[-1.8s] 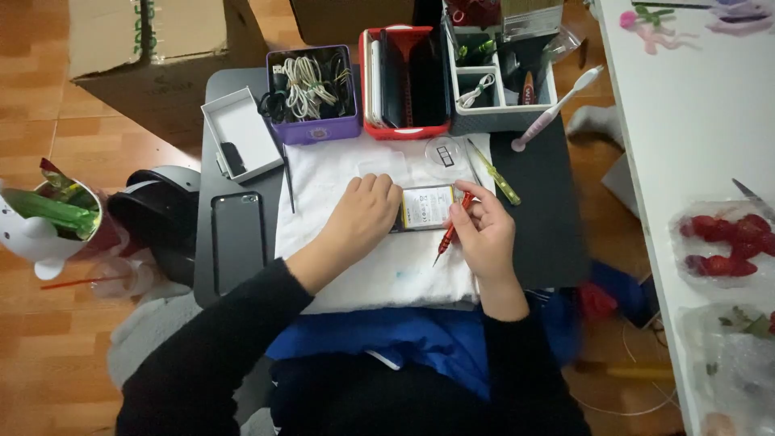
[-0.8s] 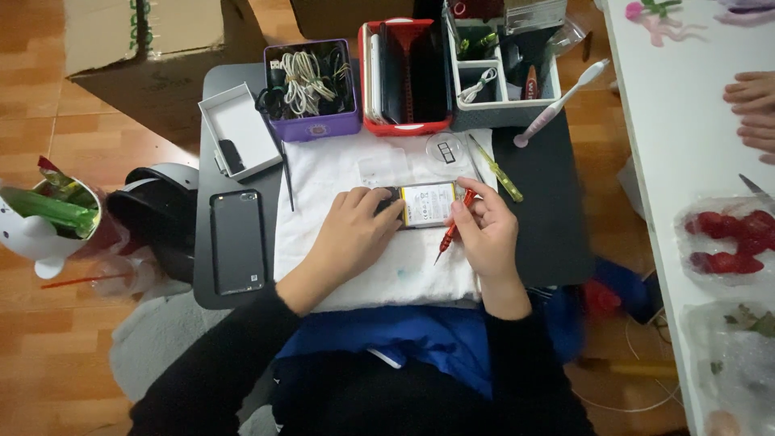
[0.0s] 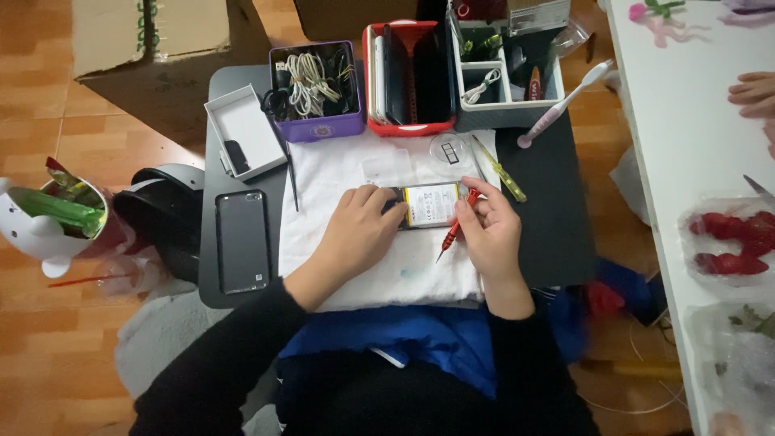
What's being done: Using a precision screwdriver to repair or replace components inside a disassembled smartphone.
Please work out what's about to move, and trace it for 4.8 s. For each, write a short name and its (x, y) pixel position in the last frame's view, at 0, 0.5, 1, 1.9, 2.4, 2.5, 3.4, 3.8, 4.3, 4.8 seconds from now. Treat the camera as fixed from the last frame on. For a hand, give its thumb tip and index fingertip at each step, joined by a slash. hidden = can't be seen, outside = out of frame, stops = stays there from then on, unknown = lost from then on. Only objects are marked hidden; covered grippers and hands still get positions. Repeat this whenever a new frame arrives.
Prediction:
red precision screwdriver: (458, 222) (461, 201) (432, 190) (416, 170) (419, 172) (420, 169) (431, 167) stops
left hand: (394, 222)/(403, 207) (394, 230)/(396, 222) (392, 236)/(397, 226) (391, 233)/(394, 227) (395, 231)/(401, 220) (397, 234)/(404, 225) (396, 225)/(398, 222) (394, 211)/(396, 208) (393, 203)/(395, 201) (397, 212)/(406, 202)
right hand: (462, 201)/(465, 179) (467, 193)/(485, 181) (437, 175)/(450, 160) (411, 153)/(408, 126) (418, 156)/(416, 126) (421, 153)/(420, 123) (433, 150)/(433, 121) stops

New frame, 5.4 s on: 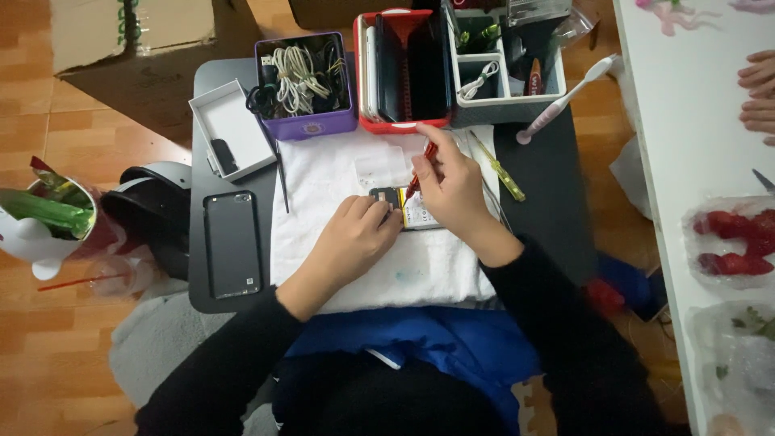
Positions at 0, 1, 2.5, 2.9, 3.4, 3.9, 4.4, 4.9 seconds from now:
red precision screwdriver: (419, 172) (403, 176) (411, 176) stops
left hand: (390, 226)/(395, 217) (387, 235)/(389, 225) (388, 237)/(395, 232) (397, 246)/(400, 238) (352, 216)/(352, 216) (345, 209)/(344, 209) (368, 207)/(368, 206) (374, 210)/(378, 206)
right hand: (418, 156)/(418, 125) (397, 162)/(389, 132) (411, 155)/(405, 131) (415, 152)/(410, 125) (416, 152)/(412, 125) (412, 156)/(408, 129) stops

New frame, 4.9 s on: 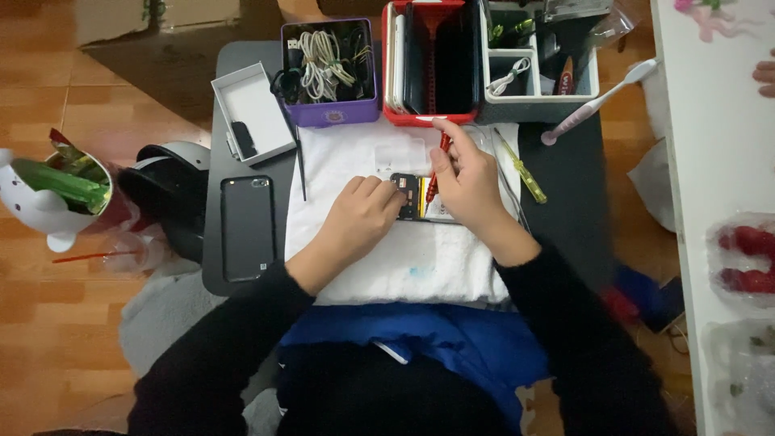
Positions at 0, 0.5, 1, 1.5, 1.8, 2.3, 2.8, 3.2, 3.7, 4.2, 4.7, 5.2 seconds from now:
red precision screwdriver: (437, 170) (437, 170) (437, 169) (436, 169) (435, 166) (433, 170) (429, 170) (420, 174) (418, 176) (395, 178) (387, 179) (389, 174)
left hand: (392, 203)/(396, 199) (395, 203)/(397, 200) (396, 202)/(394, 199) (389, 212)/(394, 207) (390, 224)/(394, 213) (393, 233)/(396, 206) (386, 238)/(392, 212) (383, 237)/(390, 211) stops
right hand: (436, 150)/(434, 121) (436, 149)/(434, 120) (436, 150)/(436, 123) (437, 149)/(437, 120) (440, 149)/(443, 118) (437, 151)/(438, 122) (431, 161)/(439, 132) (421, 169)/(427, 141) (417, 169)/(424, 144) (389, 182)/(381, 156) (384, 180)/(375, 159) (388, 175)/(374, 150)

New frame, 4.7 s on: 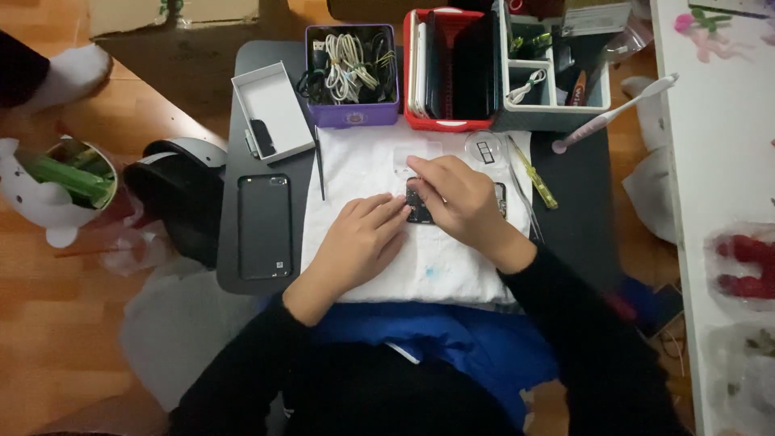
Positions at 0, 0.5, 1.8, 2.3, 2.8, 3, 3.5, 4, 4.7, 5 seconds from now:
red precision screwdriver: (418, 179) (420, 174) (413, 185) (416, 186) (456, 164) (467, 163) stops
left hand: (399, 236)/(409, 213) (401, 234)/(410, 213) (402, 233)/(408, 215) (402, 233)/(409, 215) (388, 180)/(399, 170) (391, 180)/(397, 175) (392, 178)/(387, 175) (389, 184)/(388, 179) (392, 180)/(389, 177) (401, 180)/(398, 179)
right hand: (414, 180)/(409, 159) (418, 175)/(407, 151) (410, 184)/(405, 165) (413, 186)/(408, 164) (441, 170)/(454, 134) (463, 153)/(483, 119) stops

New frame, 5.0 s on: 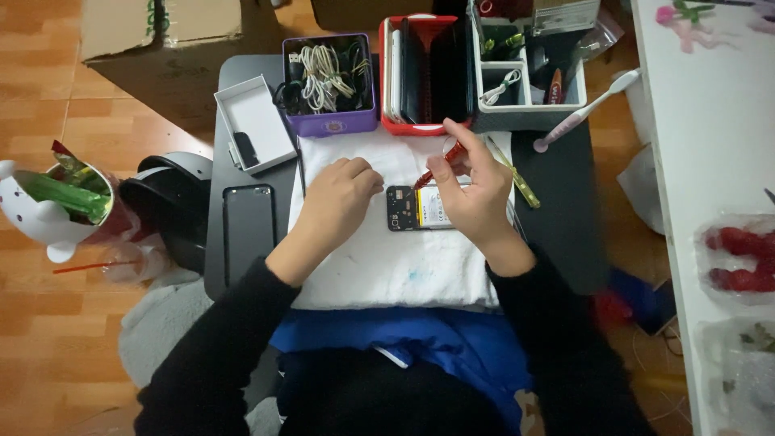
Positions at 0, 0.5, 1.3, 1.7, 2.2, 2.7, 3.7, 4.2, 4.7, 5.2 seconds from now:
red precision screwdriver: (437, 167) (450, 161) (463, 176) (454, 180) (438, 184) (434, 185) hidden hidden hidden (426, 176)
left hand: (378, 184)/(376, 184) (414, 204)/(415, 200) (415, 203)/(411, 203) (401, 206)/(405, 200) (394, 242)/(401, 228) (394, 243)/(399, 227) (397, 243)/(399, 226) (398, 243)/(401, 224) (397, 242)/(401, 225) (406, 255)/(409, 226)
right hand: (433, 158)/(448, 122) (451, 149)/(469, 116) (465, 162)/(481, 131) (454, 167)/(469, 136) (434, 179)/(444, 153) (430, 180)/(438, 155) (411, 182)/(394, 139) (411, 180)/(399, 148) (410, 181)/(399, 152) (412, 175)/(410, 145)

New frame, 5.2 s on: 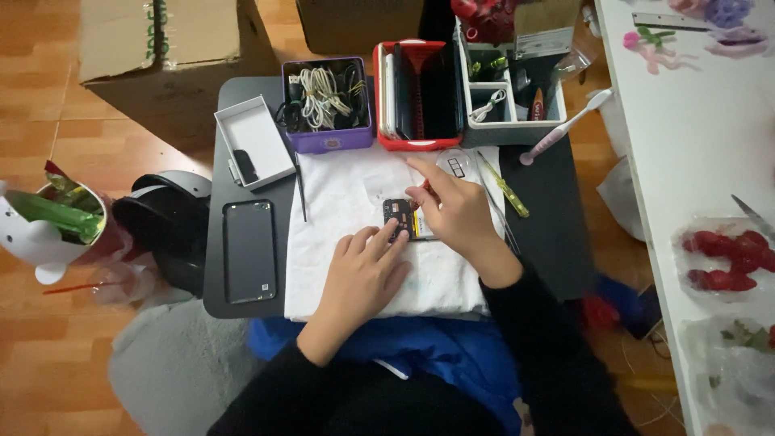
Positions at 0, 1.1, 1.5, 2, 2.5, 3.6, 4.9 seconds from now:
red precision screwdriver: (424, 189) (487, 231) (489, 230) (489, 232) (484, 234) (462, 241) (465, 240)
opened smartphone with exposed battery: (426, 219) (380, 234) stops
small black plastic phone component: (245, 166) (245, 166) (245, 166) (245, 166) (245, 166) (242, 166) (379, 223)
left hand: (405, 265)/(407, 237) (359, 232)/(364, 216) (372, 209)/(374, 203) (376, 200)/(370, 198) (376, 200)/(372, 199) (244, 172)/(231, 150) (368, 207)/(369, 196)
right hand: (410, 188)/(408, 160) (495, 215)/(507, 199) (498, 214)/(508, 200) (497, 214)/(507, 199) (489, 216)/(498, 198) (460, 224)/(463, 199) (461, 223)/(465, 199)

